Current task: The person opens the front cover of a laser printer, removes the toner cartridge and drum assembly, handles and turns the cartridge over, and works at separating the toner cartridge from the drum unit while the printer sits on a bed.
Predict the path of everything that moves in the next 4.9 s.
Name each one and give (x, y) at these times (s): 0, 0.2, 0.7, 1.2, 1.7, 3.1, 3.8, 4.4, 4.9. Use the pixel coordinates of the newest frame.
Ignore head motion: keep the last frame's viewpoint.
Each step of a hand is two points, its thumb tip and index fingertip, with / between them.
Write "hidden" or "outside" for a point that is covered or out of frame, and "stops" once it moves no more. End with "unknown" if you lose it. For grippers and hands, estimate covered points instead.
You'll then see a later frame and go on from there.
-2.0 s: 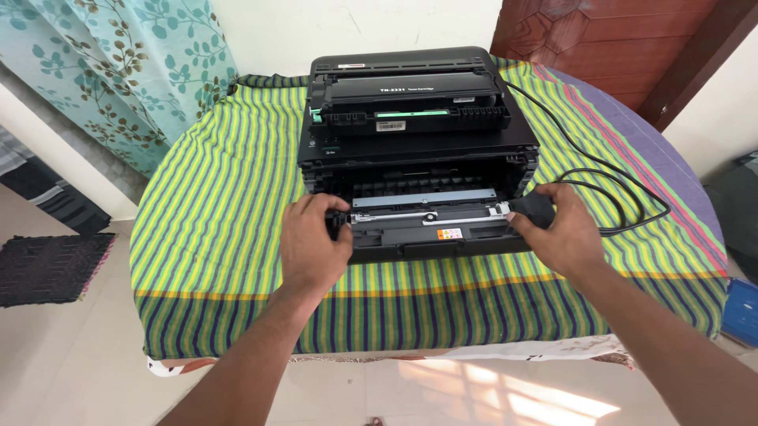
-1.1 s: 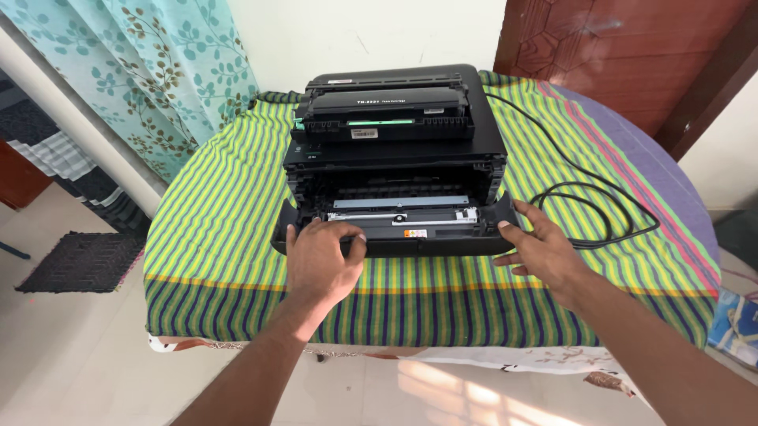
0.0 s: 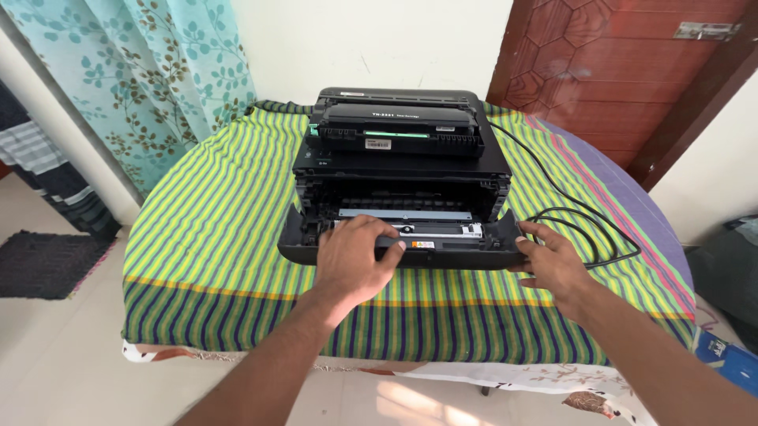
black toner cartridge and drum assembly: (397, 123) (397, 123) (397, 123) (399, 129) (398, 138) (411, 139) (400, 149) stops
left hand: (400, 246)/(393, 240) (392, 241)/(388, 235) (345, 175)/(337, 168) (305, 127)/(288, 124) (299, 99)/(318, 122) (331, 117)/(326, 110) (326, 135)/(318, 125) (288, 78)/(329, 108) (358, 101)/(366, 116)
right hand: (521, 242)/(519, 228) (523, 235)/(524, 222) (512, 166)/(513, 160) (483, 118)/(489, 115) (479, 132)/(480, 126) (493, 109)/(491, 112) (471, 108)/(465, 105) (485, 123)/(507, 124) (440, 141)/(450, 138)

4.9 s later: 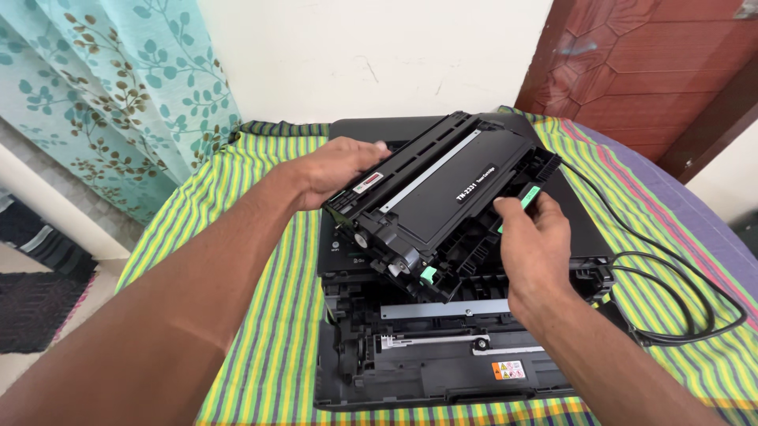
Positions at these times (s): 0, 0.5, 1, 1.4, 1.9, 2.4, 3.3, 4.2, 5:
black toner cartridge and drum assembly: (442, 199) (452, 178) (470, 170) (465, 164) (463, 170) (451, 169) (450, 162) (455, 159) (458, 159)
left hand: (385, 145)/(389, 155) (393, 164)/(388, 153) (402, 157)/(393, 164) (383, 136)/(397, 142) (362, 162)/(418, 163) (391, 172)/(434, 168) (351, 165)/(426, 158) (353, 160)/(432, 156) (356, 161)/(434, 155)
right hand: (504, 203)/(509, 190) (523, 170)/(518, 153) (528, 132)/(519, 149) (521, 122)/(512, 139) (524, 130)/(512, 145) (517, 126)/(496, 136) (520, 208)/(513, 190) (503, 226)/(515, 187) (496, 219)/(511, 182)

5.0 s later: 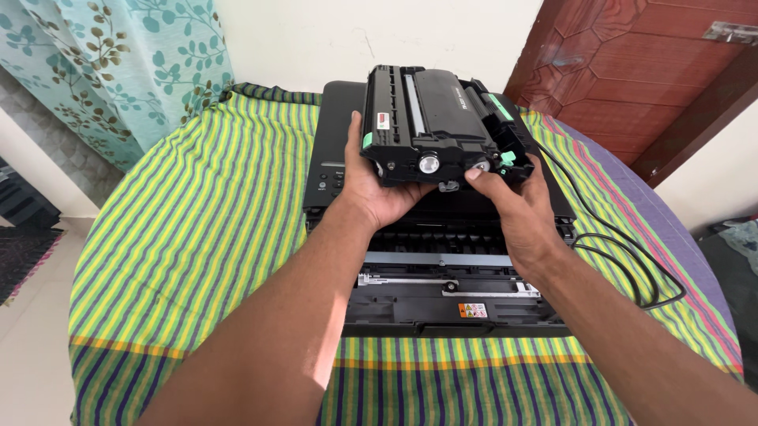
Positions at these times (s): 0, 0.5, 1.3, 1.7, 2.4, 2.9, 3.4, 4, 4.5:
black toner cartridge and drum assembly: (444, 125) (441, 126) (442, 129) (442, 128) (444, 127) (445, 127) (450, 127) (461, 116) (439, 115)
left hand: (348, 116)/(422, 121) (339, 113)/(421, 116) (348, 112)/(422, 117) (348, 114)/(423, 116) (349, 112)/(427, 117) (351, 113)/(426, 119) (360, 108)/(427, 119) (376, 97)/(438, 117) (360, 84)/(417, 129)
right hand: (473, 174)/(490, 148) (453, 194)/(492, 145) (441, 198)/(488, 148) (444, 195)/(485, 149) (439, 161)/(446, 164) (430, 169)/(445, 168) (454, 143)/(450, 160) (487, 126)/(474, 135) (544, 117)/(517, 127)

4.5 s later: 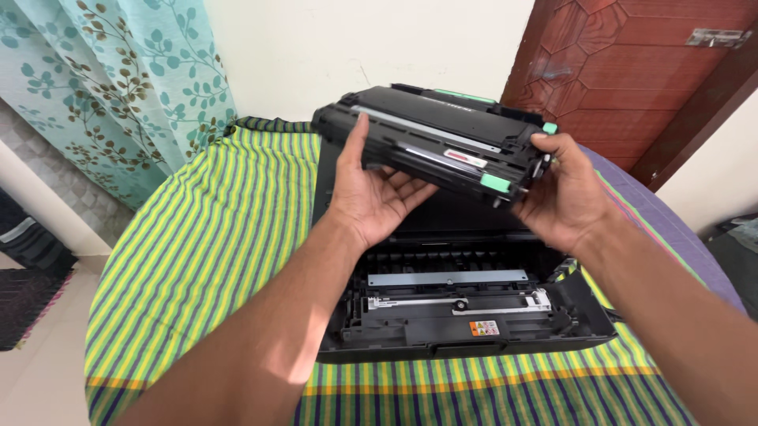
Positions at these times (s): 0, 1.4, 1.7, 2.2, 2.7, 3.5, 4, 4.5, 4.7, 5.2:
black toner cartridge and drum assembly: (436, 138) (420, 158) (425, 160) (427, 167) (431, 164) (435, 168) (434, 168) (435, 170) (437, 170) (441, 172)
left hand: (358, 114)/(416, 152) (417, 162)/(417, 180) (425, 181)/(426, 202) (433, 195)/(431, 218) (450, 193)/(456, 207) (453, 195)/(455, 210) (449, 204)/(452, 214) (429, 215)/(434, 228) (377, 211)/(378, 235) (333, 158)/(326, 150)
right hand: (537, 134)/(512, 144) (523, 164)/(506, 168) (531, 160)/(513, 167) (527, 168)/(512, 178) (523, 157)/(512, 169) (530, 170)/(522, 178) (528, 171)/(521, 177) (529, 173)/(525, 181) (533, 173)/(528, 181) (563, 199)/(557, 190)

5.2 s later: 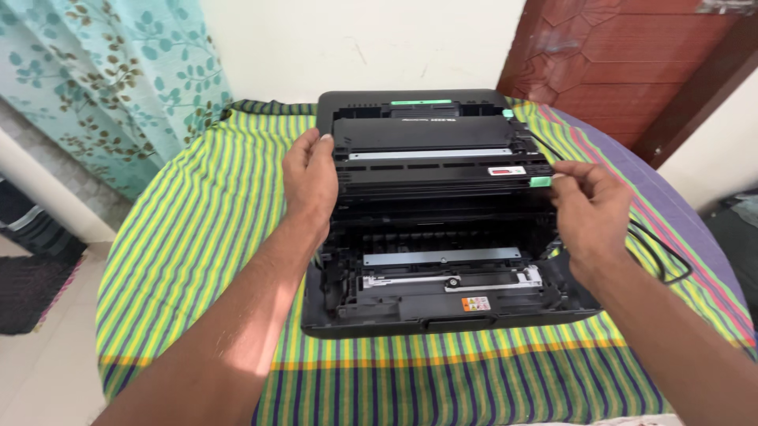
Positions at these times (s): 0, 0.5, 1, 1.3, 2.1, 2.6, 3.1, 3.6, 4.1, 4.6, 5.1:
left hand: (327, 139)/(321, 132) (337, 144)/(333, 132) (333, 135)/(332, 123) stops
right hand: (558, 176)/(553, 167) (558, 180)/(554, 163) (539, 197)/(538, 179) (537, 194)/(532, 179) (520, 200)/(516, 181) (501, 200)/(496, 182) (488, 205)/(484, 183) (475, 205)/(472, 181) (463, 208)/(460, 181) (442, 209)/(439, 182) (414, 222)/(419, 180)

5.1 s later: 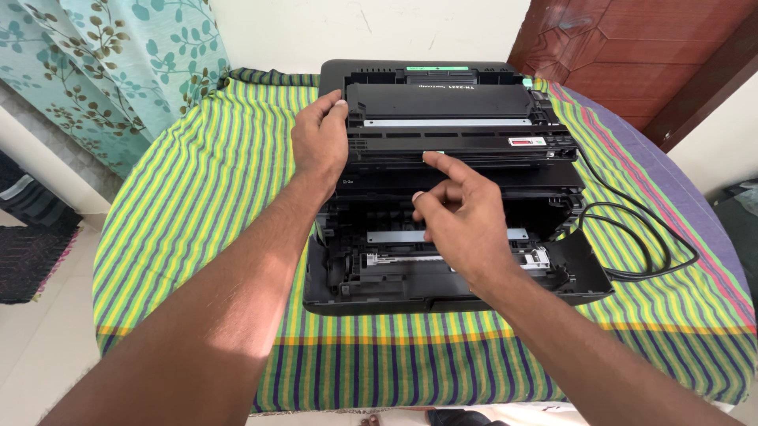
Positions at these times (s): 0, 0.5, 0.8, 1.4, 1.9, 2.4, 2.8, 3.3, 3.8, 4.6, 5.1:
black toner cartridge and drum assembly: (452, 120) (453, 119) (452, 120) (453, 120) (454, 119) (456, 119) (453, 119) (454, 118) (451, 119) (439, 122) (424, 125)
left hand: (341, 105)/(338, 94) (342, 104)/(340, 93) (340, 105)/(340, 94) (342, 105)/(341, 93) (352, 107)/(344, 97) (357, 109)/(345, 91) (355, 108)/(344, 89) (353, 110)/(342, 91) (354, 110)/(340, 91) (337, 115)/(326, 96) (326, 115)/(320, 96)
right hand: (419, 198)/(426, 155) (404, 209)/(419, 156) (391, 216)/(407, 158) (358, 219)/(366, 156) (383, 163)/(402, 145) (391, 161)/(405, 151) (411, 159)/(427, 154) (422, 156)/(439, 152) (487, 153)/(505, 159) (560, 156)/(579, 172) (559, 145)/(571, 143)

